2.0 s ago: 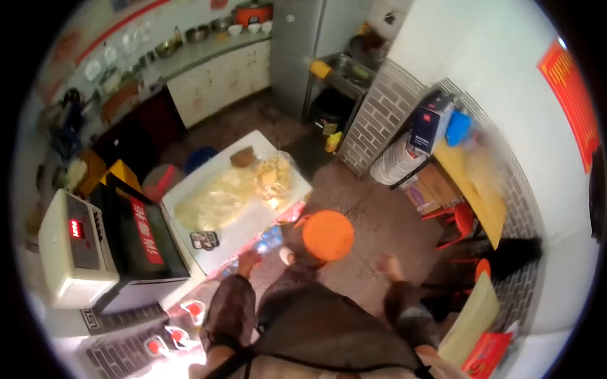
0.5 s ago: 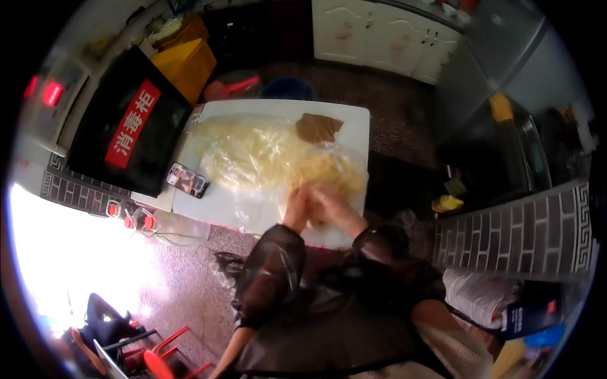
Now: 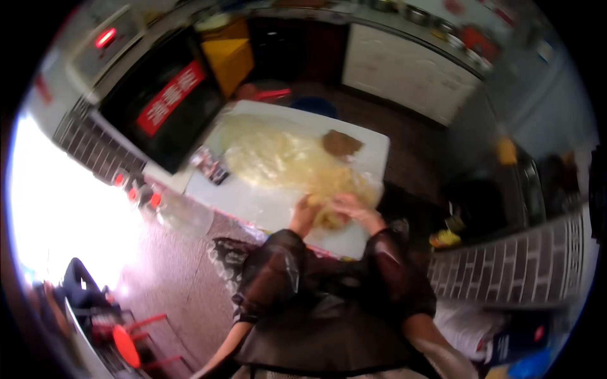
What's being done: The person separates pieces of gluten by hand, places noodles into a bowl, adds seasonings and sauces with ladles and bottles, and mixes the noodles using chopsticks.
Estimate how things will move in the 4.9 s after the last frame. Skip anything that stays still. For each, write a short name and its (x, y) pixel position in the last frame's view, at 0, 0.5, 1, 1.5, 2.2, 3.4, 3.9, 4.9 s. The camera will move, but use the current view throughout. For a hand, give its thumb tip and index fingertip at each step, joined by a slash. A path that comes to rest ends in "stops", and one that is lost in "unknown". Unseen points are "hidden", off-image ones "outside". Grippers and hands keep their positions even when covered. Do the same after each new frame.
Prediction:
left hand: (322, 204)/(321, 194) (324, 199)/(320, 192) (327, 195)/(320, 187) (323, 194)/(321, 189) (326, 196)/(325, 194) (314, 202)/(308, 194) (324, 197)/(322, 198) (324, 196)/(321, 196)
right hand: (332, 207)/(333, 207) (333, 201)/(332, 195) (341, 190)/(342, 191) (340, 192)/(339, 191) (335, 193)/(337, 186) (341, 203)/(336, 199) (332, 192)/(334, 192) (333, 198)/(334, 191)

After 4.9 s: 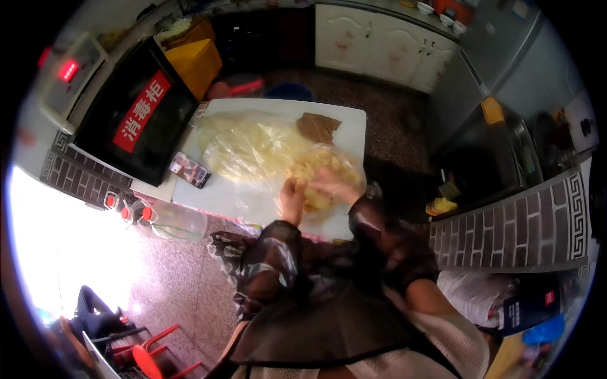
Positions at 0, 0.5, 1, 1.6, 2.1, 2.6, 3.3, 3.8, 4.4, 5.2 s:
right hand: (311, 182)/(313, 174) (322, 174)/(322, 163) (311, 179)/(313, 176) (310, 185)/(313, 184) (311, 183)/(312, 178) (316, 179)/(316, 174) (321, 175)/(320, 170) (327, 173)/(328, 175) (324, 173)/(326, 161) (317, 179)/(316, 175)

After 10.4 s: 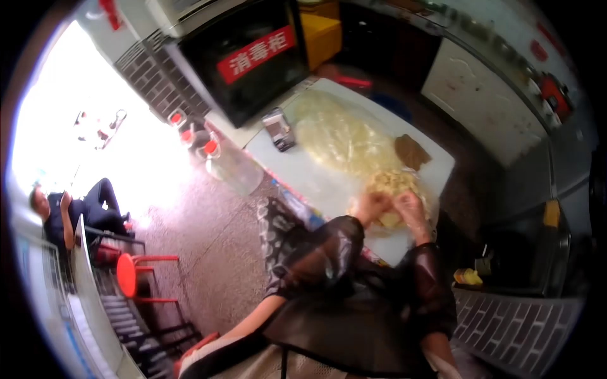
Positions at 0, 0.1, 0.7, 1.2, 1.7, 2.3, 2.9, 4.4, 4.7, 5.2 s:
left hand: (387, 200)/(388, 195) (384, 199)/(385, 196) (342, 209)/(346, 208) (349, 265)/(353, 260) (341, 266)/(342, 258) (404, 215)/(396, 196) (396, 212)/(393, 198) (387, 210)/(387, 206) (385, 209)/(382, 199) (372, 224)/(380, 216)
right hand: (391, 196)/(395, 197) (399, 193)/(403, 195) (411, 220)/(414, 214) (393, 212)/(395, 207) (405, 201)/(407, 196) (410, 216)/(411, 209) (406, 213)/(409, 212) (399, 212)/(401, 205) (409, 201)/(411, 192) (421, 214)/(419, 204)

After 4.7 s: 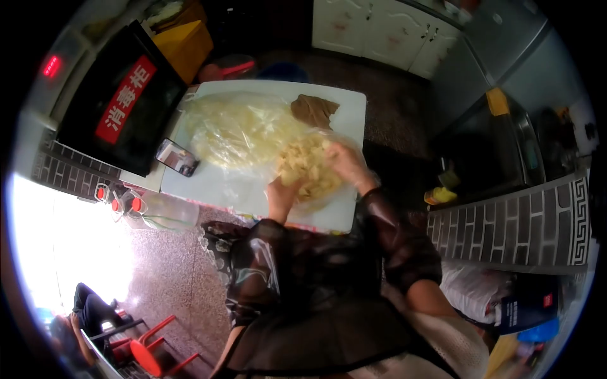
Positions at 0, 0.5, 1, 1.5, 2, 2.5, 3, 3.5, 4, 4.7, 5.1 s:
left hand: (301, 178)/(295, 170) (299, 199)/(302, 187) (301, 180)/(291, 171) (307, 173)/(299, 169) (301, 172)/(296, 168) (297, 172)/(300, 173) (298, 174)/(298, 168) (301, 176)/(301, 175) stops
right hand: (324, 157)/(322, 147) (344, 163)/(337, 155) (323, 156)/(320, 152) (311, 175)/(313, 173) (318, 164)/(320, 160) (318, 160)/(322, 155) (319, 154)/(320, 139) (314, 169)/(318, 167) (314, 163)/(316, 161) (309, 171)/(309, 167) (308, 175)/(310, 170)

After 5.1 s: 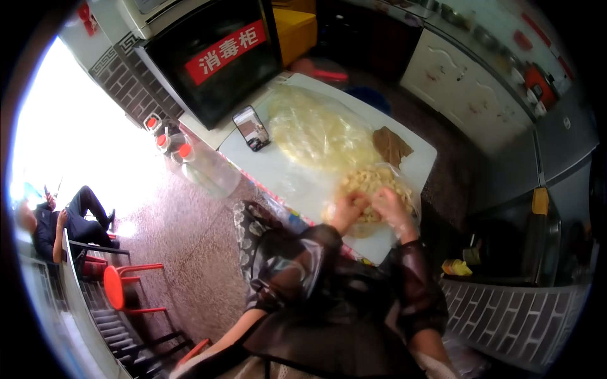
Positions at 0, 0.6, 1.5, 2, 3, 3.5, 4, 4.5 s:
right hand: (373, 202)/(377, 199) (373, 199)/(376, 200) (371, 204)/(373, 202) (386, 200)/(387, 199) (376, 205)/(380, 191) (388, 198)/(388, 191) (388, 192)/(388, 184) (382, 191)/(385, 188)

